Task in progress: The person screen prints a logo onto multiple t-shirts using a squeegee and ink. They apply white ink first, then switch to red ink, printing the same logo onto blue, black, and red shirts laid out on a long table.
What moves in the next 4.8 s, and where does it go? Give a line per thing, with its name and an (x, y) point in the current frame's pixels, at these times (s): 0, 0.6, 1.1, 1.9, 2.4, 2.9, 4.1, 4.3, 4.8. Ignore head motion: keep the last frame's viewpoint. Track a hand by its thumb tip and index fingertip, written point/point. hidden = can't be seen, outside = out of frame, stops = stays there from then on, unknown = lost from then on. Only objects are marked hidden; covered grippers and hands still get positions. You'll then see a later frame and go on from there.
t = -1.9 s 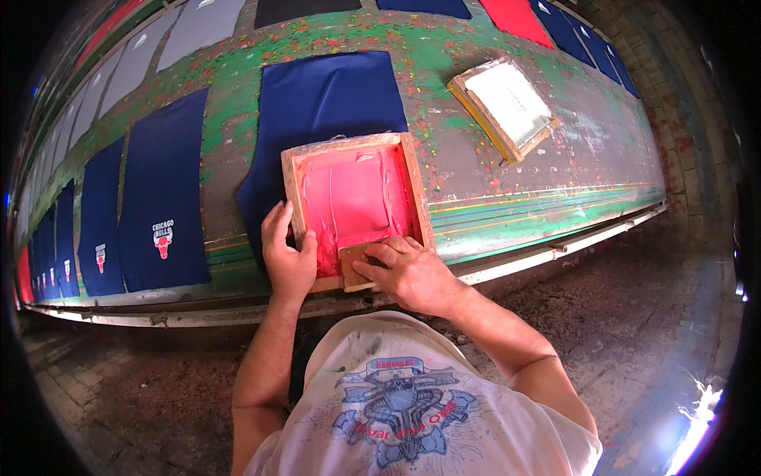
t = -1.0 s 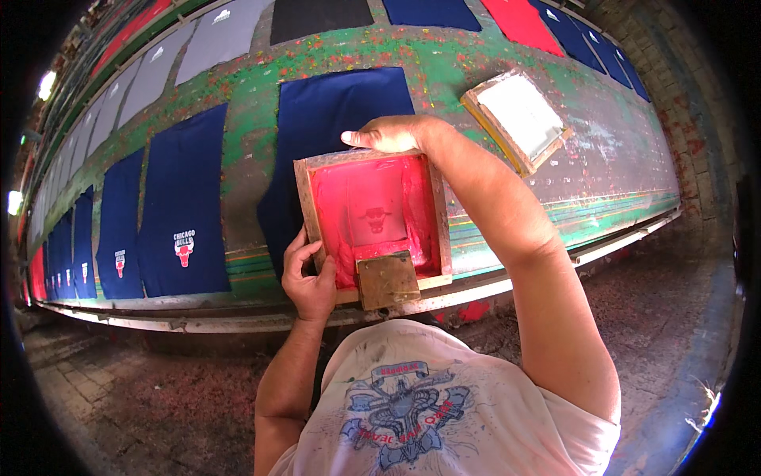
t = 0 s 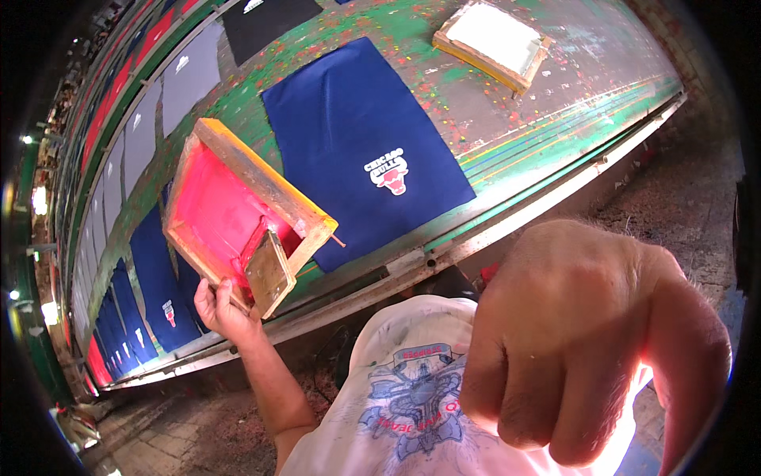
wooden screen frame with red ink: (238, 217) (240, 215) (269, 199) (360, 143) (501, 88) (549, 62) (609, 43) (623, 29) hidden
small wooden squeegee: (269, 274) (270, 271) (313, 259) (401, 218) (532, 161) (572, 117) (623, 78) (637, 69) hidden
wooden screen frame with white ink: (491, 43) (491, 43) (485, 43) (553, 34) (682, 67) (708, 105) hidden (677, 55) (681, 55)
left hand: (222, 283)/(205, 278) (228, 284)/(211, 280) (263, 278)/(242, 278) (345, 230)/(314, 231) (516, 152)/(499, 139) (569, 100)/(557, 85) (629, 64)/(623, 53) (644, 56)/(636, 46) (650, 52)/(643, 45)
right hand: (638, 440)/outside (607, 170)/(598, 134) (508, 79)/(529, 77) (590, 65)/(596, 50) (687, 102)/(686, 95) (706, 128)/(703, 121) (709, 107)/(707, 103) (693, 84)/(687, 74) (694, 78)/(681, 66)

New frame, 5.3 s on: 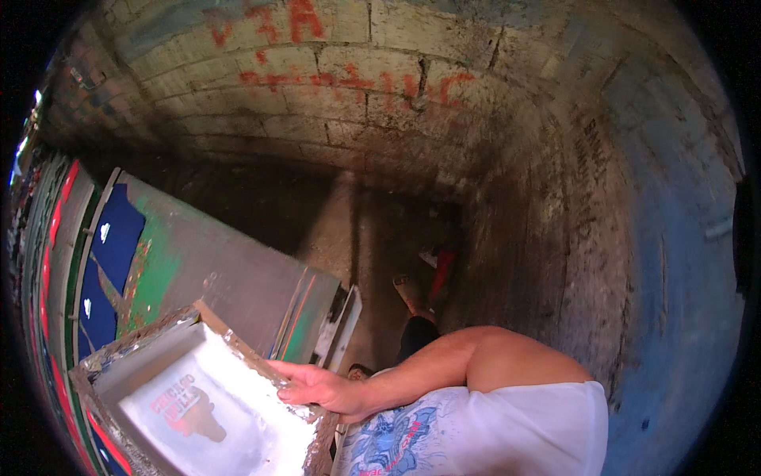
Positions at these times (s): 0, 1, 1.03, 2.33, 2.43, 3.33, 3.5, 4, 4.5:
wooden screen frame with red ink: hidden (210, 356) (211, 353) (129, 255) (121, 239) (89, 207) (90, 212) (126, 207) (170, 160)
small wooden squeegee: hidden (243, 364) (244, 362) (154, 245) (145, 228) (106, 189) (107, 191) (139, 183) (169, 148)
wooden screen frame with white ink: (204, 405) (267, 184) (267, 174) (157, 103) (150, 101) (93, 138) (93, 145) (66, 203) (59, 262)
left hand: (185, 419)/(173, 417) (236, 406)/(224, 413) (239, 405)/(226, 413) (152, 279)/(143, 291) (141, 258)/(132, 271) (101, 208)/(95, 215) (104, 205)/(99, 212) (143, 166)/(145, 168) (174, 123)/(185, 118)
right hand: (279, 395)/(252, 368) (343, 190)/(332, 187) (343, 178)/(331, 174) (174, 80)/(180, 76) (167, 82)/(175, 77) (101, 116)/(103, 115) (99, 124)/(101, 122) (72, 180)/(71, 182) (60, 239)/(57, 247)

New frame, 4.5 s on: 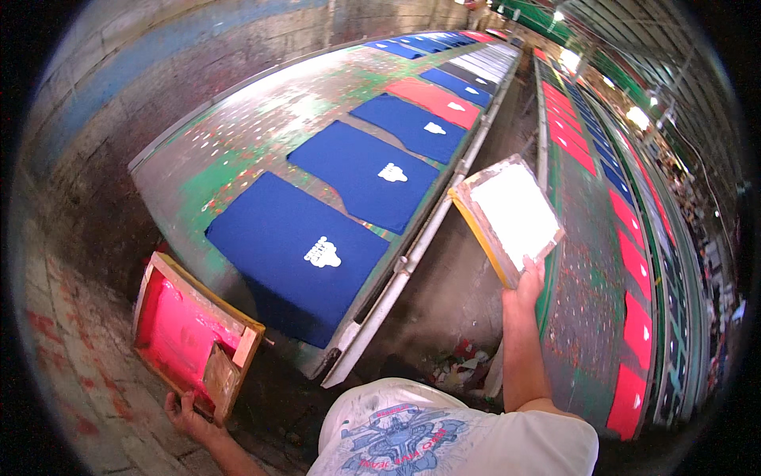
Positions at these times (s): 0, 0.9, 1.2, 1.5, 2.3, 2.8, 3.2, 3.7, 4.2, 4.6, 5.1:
wooden screen frame with red ink: (193, 337) (187, 349) (229, 324) (299, 274) (328, 266) (325, 270) (327, 268) (328, 269) (328, 273) (329, 271) (325, 276)
small wooden squeegee: (220, 380) (227, 387) (267, 356) (334, 303) (362, 279) (356, 276) (354, 277) (367, 277) (313, 250) (354, 275) (337, 270)
wooden screen frame with white ink: (509, 218) (549, 184) (585, 254) (579, 261) (550, 218) (550, 218) (550, 218) (550, 218) hidden hidden hidden
left hand: (185, 393)/(172, 390) (204, 405)/(187, 410) (232, 385)/(213, 387) (285, 321)/(272, 320) (318, 308)/(308, 306) (315, 310)/(284, 308) (319, 308)/(290, 303) (321, 312)/(290, 305) (320, 315)/(290, 309) stops
right hand: (524, 255)/(536, 245) (542, 214)/(553, 210) (579, 266)/(585, 267) (586, 270)/(592, 273) (391, 288)/(374, 281) (375, 282)/(359, 280) (368, 277)/(349, 276) (387, 270)/(365, 274) (327, 246)/(311, 248) (367, 275)/(350, 277) (346, 270)/(331, 271)

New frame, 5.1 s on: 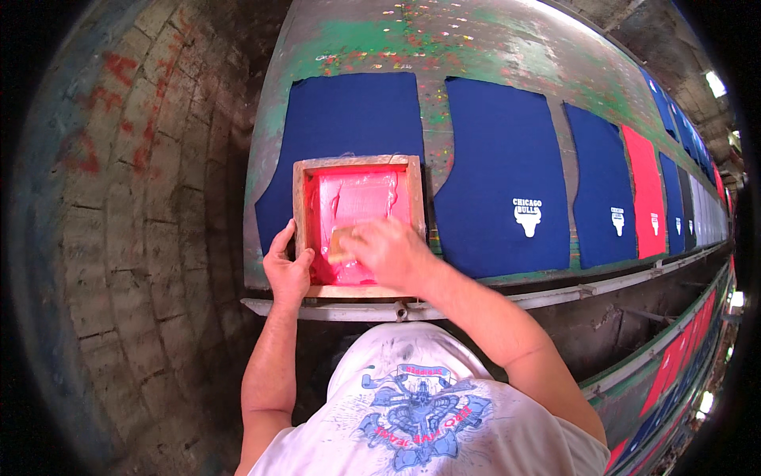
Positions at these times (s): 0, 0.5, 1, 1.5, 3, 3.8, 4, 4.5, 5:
wooden screen frame with red ink: (359, 226) (362, 229) (361, 230) (360, 211) (520, 225) (510, 223) (513, 223) (513, 224) (504, 224)
small wooden squeegee: (353, 244) (358, 283) (369, 286) (360, 279) (524, 274) (532, 264) (534, 261) (530, 241) (523, 240)
left hand: (310, 252)/(293, 222) (310, 255)/(295, 222) (314, 257)/(310, 238) (303, 243)/(294, 233) (472, 247)/(471, 238) (472, 243)/(469, 228) (474, 235)/(465, 214) (473, 236)/(464, 213) (463, 236)/(451, 214)
right hand: (360, 254)/(347, 239) (359, 272)/(355, 238) (332, 133)/(357, 135) (435, 167)/(440, 138) (557, 278)/(563, 248) (541, 277)/(533, 261) (548, 271)/(536, 256) (538, 254)/(530, 237) (528, 251)/(519, 236)

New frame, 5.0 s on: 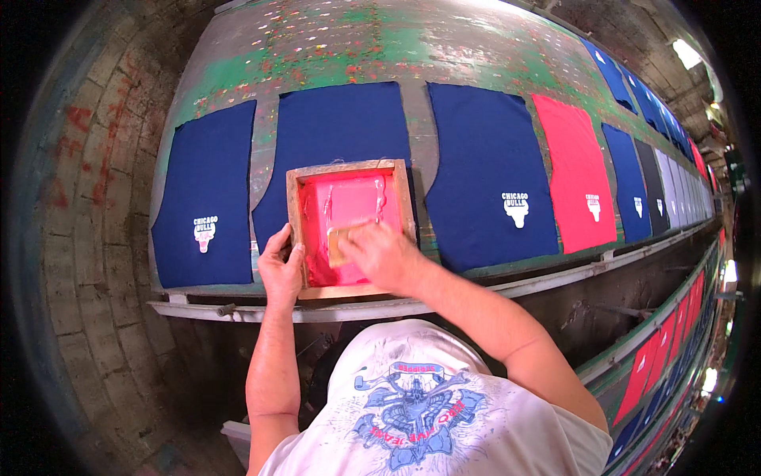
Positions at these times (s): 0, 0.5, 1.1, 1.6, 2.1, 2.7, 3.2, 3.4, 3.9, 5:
wooden screen frame with red ink: (352, 228) (351, 228) (354, 232) (355, 231) (351, 232) (411, 199) (392, 173) (357, 190) (465, 195) (509, 219)
small wooden squeegee: (351, 244) (346, 193) (359, 285) (368, 285) (365, 288) (409, 266) (388, 251) (360, 277) (462, 264) (500, 263)
left hand: (300, 245)/(289, 225) (299, 244)/(287, 224) (305, 252)/(289, 228) (309, 259)/(300, 232) (307, 262)/(300, 251) (350, 236)/(344, 228) (343, 240)/(332, 229) (313, 275)/(301, 270) (420, 250)/(416, 243) (463, 240)/(443, 214)
right hand: (358, 256)/(346, 240) (364, 197)/(344, 192) (367, 301)/(350, 277) (322, 158)/(340, 146) (340, 120)/(350, 116) (484, 261)/(485, 224) (503, 239)/(498, 197) (502, 252)/(491, 209) (571, 250)/(561, 203) (548, 265)/(558, 234)

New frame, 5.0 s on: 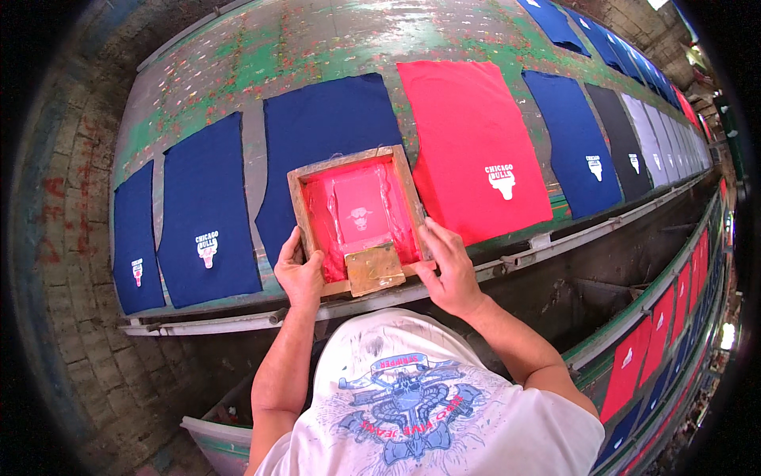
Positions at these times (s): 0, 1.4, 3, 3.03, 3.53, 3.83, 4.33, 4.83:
wooden screen frame with red ink: (360, 221) (361, 222) (363, 228) (363, 228) (362, 224) (357, 222) (354, 200) (369, 193)
small wooden squeegee: (375, 269) (345, 185) (378, 278) (378, 278) (385, 275) (377, 275) (369, 263) (390, 260)
left hand: (319, 251)/(297, 227) (320, 254)/(300, 229) (320, 260)/(300, 233) (320, 261)/(301, 233) (323, 260)/(318, 249) (317, 259)/(310, 251) (307, 248)/(294, 239) (331, 254)/(314, 244)
right hand: (415, 271)/(421, 231) (362, 195)/(343, 182) (346, 194)/(342, 164) (340, 180)/(340, 154) (316, 143)/(338, 147) (328, 135)/(341, 127) (468, 160)/(475, 123) (504, 147)/(504, 117)

